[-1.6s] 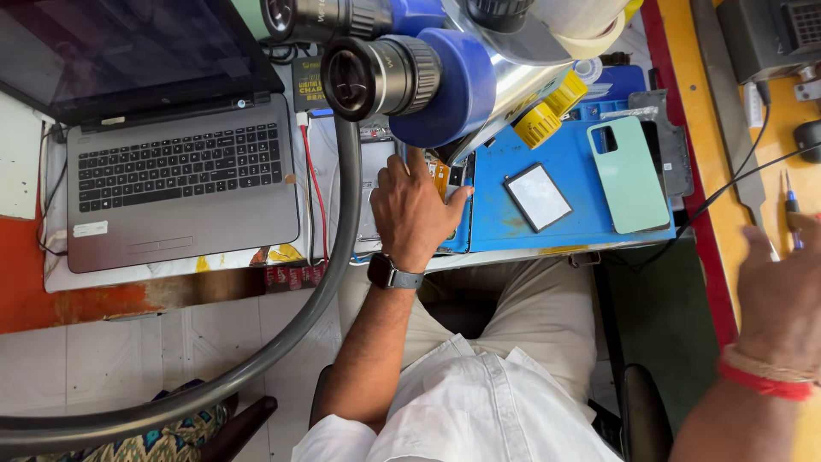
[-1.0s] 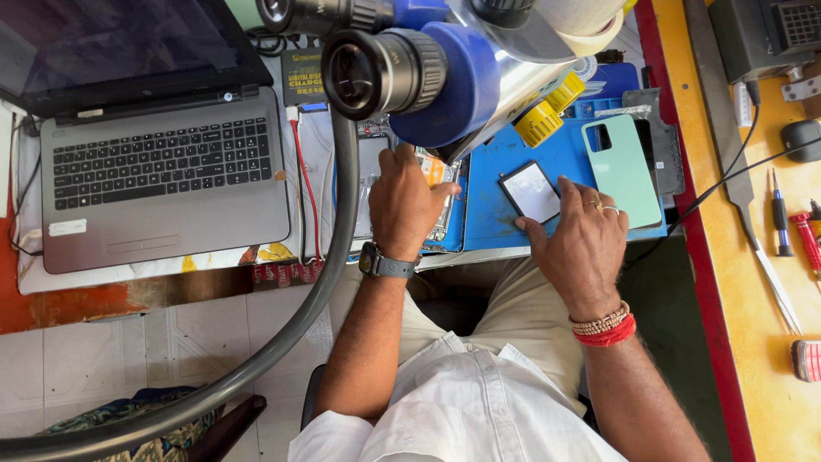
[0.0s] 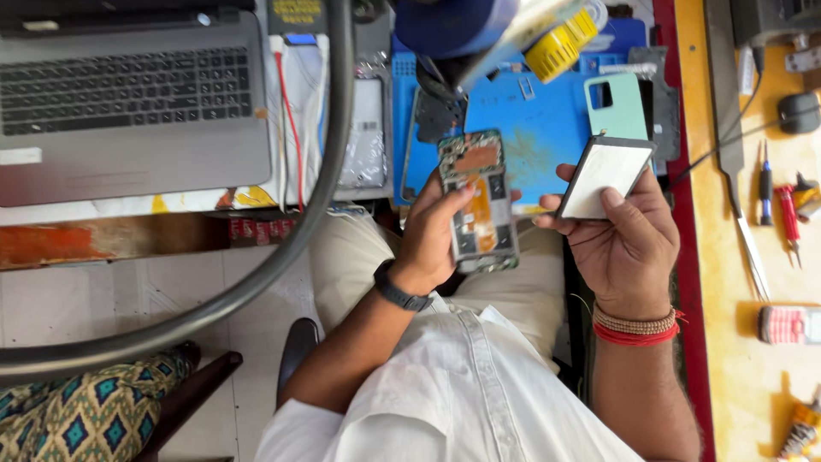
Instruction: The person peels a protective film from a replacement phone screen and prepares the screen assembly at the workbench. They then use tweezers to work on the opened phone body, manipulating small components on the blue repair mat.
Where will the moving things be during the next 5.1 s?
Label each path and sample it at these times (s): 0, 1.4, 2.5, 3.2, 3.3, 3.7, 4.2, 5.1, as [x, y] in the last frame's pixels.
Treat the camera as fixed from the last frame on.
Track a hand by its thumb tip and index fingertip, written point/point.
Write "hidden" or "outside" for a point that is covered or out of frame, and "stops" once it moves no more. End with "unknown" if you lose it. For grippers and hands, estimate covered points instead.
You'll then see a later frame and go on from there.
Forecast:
white phone battery with black edges: [604, 178] [519, 179] [524, 198] [531, 182] [532, 182] [526, 194] [541, 193] [567, 190]
opened phone body with orange flex cable: [478, 201] [511, 165] [514, 187] [527, 172] [528, 172] [520, 183] [546, 179] [523, 192]
left hand: [464, 186]/[482, 154] [450, 161]/[507, 129] [497, 166]/[520, 146] [522, 190]/[530, 121] [523, 192]/[529, 124] [486, 165]/[525, 142] [562, 173]/[544, 129] [527, 202]/[527, 153]
right hand: [619, 192]/[606, 151] [494, 207]/[512, 170] [519, 264]/[558, 200] [554, 232]/[609, 189] [566, 226]/[605, 190] [538, 223]/[559, 191] [547, 217]/[544, 176] [601, 202]/[566, 173]

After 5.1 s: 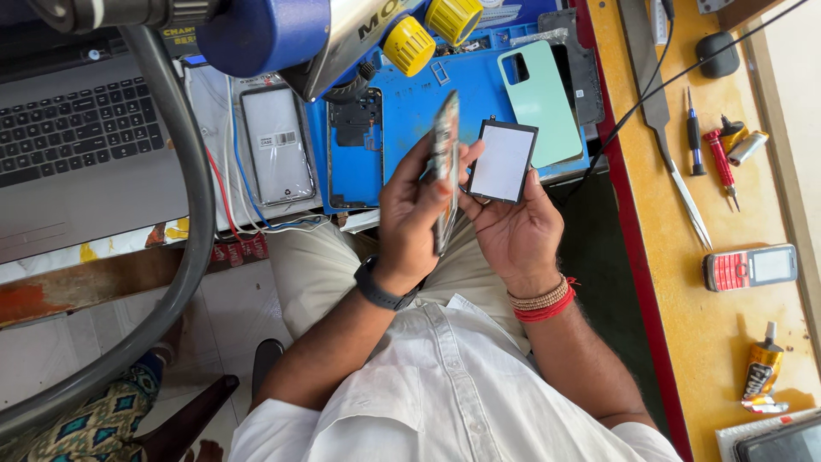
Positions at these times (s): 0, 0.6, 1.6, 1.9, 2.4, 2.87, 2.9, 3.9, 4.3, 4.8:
white phone battery with black edges: [502, 162] [484, 156] [456, 154] [454, 158] [440, 166] [445, 170] [446, 171] [459, 185] [465, 202] [447, 173]
opened phone body with orange flex cable: [444, 173] [344, 171] [362, 143] stops
left hand: [446, 184]/[444, 130] [338, 165]/[340, 133] [370, 132]/[322, 103] [372, 134]/[322, 105] [453, 179]/[457, 169] [460, 185]/[469, 182] [461, 186]/[470, 183] [469, 199]/[469, 205] [476, 211]/[478, 204] [424, 158]/[481, 131]
right hand: [538, 168]/[498, 143] [496, 181]/[479, 145] [482, 169]/[485, 152] [473, 175]/[482, 159] [476, 187]/[481, 167] [483, 196]/[505, 212] [483, 196]/[506, 213] [486, 201]/[504, 231] [476, 213]/[519, 207] [454, 219]/[482, 218]

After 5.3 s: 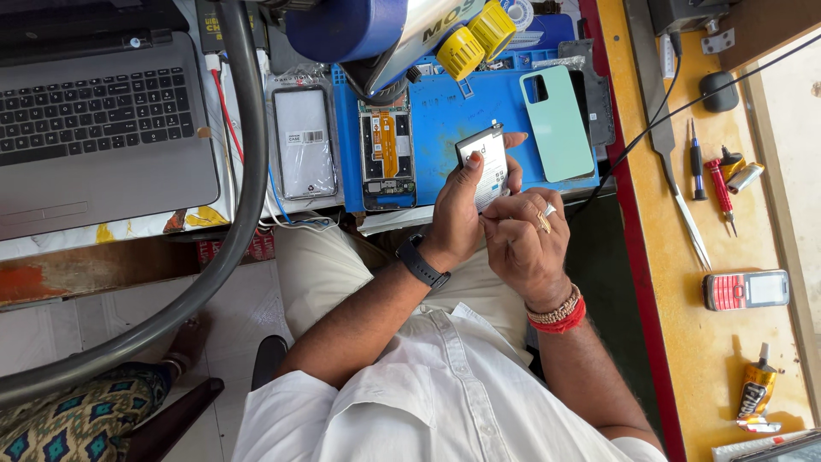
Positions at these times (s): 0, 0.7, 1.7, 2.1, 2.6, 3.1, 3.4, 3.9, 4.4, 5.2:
white phone battery with black edges: [485, 167] [489, 171] [488, 178] [498, 185] [510, 186] [509, 193] [508, 187] [514, 191] stops
left hand: [470, 151]/[521, 139] [477, 156]/[522, 142] [477, 156]/[521, 150] [493, 179]/[512, 166] [522, 203]/[505, 173] [530, 200]/[519, 191] stops
right hand: [486, 209]/[503, 227] [491, 212]/[508, 227] [493, 221]/[495, 219] [503, 218]/[518, 217] [552, 212]/[555, 211] [554, 202]/[545, 200] [556, 202]/[540, 199] [559, 207]/[546, 201] [559, 209]/[548, 204] [558, 206]/[541, 199]

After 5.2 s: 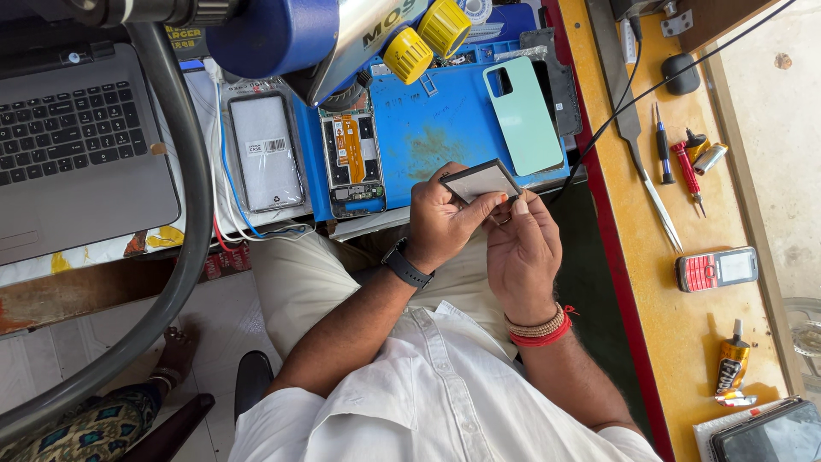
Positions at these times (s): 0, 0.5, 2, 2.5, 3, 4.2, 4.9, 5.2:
white phone battery with black edges: [481, 186] [482, 187] [449, 170] [446, 172] [449, 182] [460, 168] [463, 171] [445, 186]
small scrap of dark tape: hidden hidden hidden hidden [485, 211] [649, 209] [641, 210] [641, 210]
left hand: [499, 194]/[486, 184] [498, 195]/[488, 185] [454, 170]/[451, 150] [454, 174]/[449, 158] [460, 183]/[450, 168] [457, 175]/[464, 171] [456, 177]/[465, 179] [439, 198]/[454, 191]
right hand: [525, 202]/[507, 196] [524, 203]/[502, 195] [506, 216]/[522, 222] [489, 191]/[486, 191] [501, 204]/[495, 207] [656, 210]/[665, 207] [492, 221]/[501, 204] [463, 233]/[491, 227]

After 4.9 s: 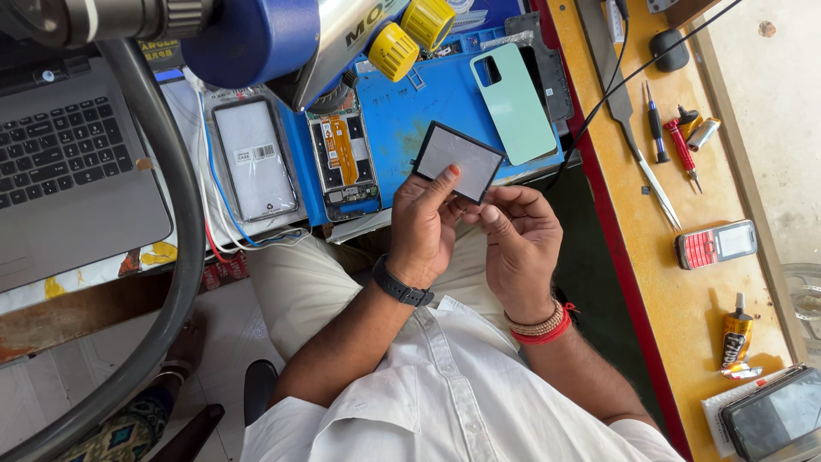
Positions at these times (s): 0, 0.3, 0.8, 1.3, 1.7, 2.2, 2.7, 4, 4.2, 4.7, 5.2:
white phone battery with black edges: [458, 163] [441, 180] [426, 205] [431, 219] [432, 225] [435, 231] [442, 239] [443, 219] [449, 220] [450, 216] [457, 216]
left hand: [451, 170]/[460, 171] [436, 193]/[450, 185] [405, 210]/[436, 192] [435, 247]/[445, 204] [431, 254]/[446, 210] [438, 265]/[448, 216] [453, 278]/[457, 228] [459, 232]/[458, 206] [465, 232]/[463, 207] [443, 208]/[463, 207] [436, 205]/[470, 210]
right hand: [491, 212]/[498, 195] [462, 227]/[491, 219] [457, 224]/[489, 233] [458, 225]/[492, 252] [461, 234]/[498, 261] [466, 234]/[508, 265] [468, 242]/[515, 273] [471, 234]/[511, 260] [475, 235]/[515, 264] [478, 241]/[518, 267] [480, 245]/[527, 274]

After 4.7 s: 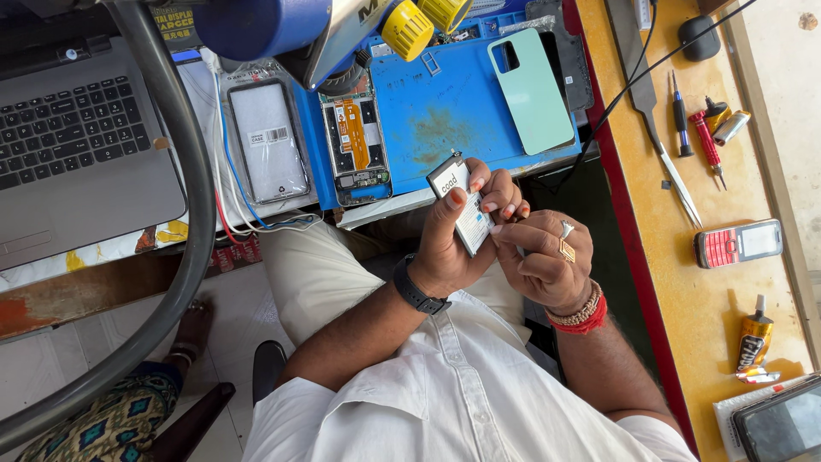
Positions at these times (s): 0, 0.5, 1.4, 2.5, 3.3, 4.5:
white phone battery with black edges: [460, 203] [468, 203] [468, 207] [492, 188] [485, 178] [477, 191]
left hand: [453, 193]/[474, 194] [446, 190]/[482, 198] [428, 189]/[479, 200] [505, 217]/[499, 196] [498, 201]/[492, 183] [492, 215]/[483, 194]
right hand: [489, 230]/[529, 257] [491, 234]/[538, 265] [487, 241]/[538, 269] [518, 235]/[565, 246] [513, 200]/[523, 204] [511, 226]/[518, 226]

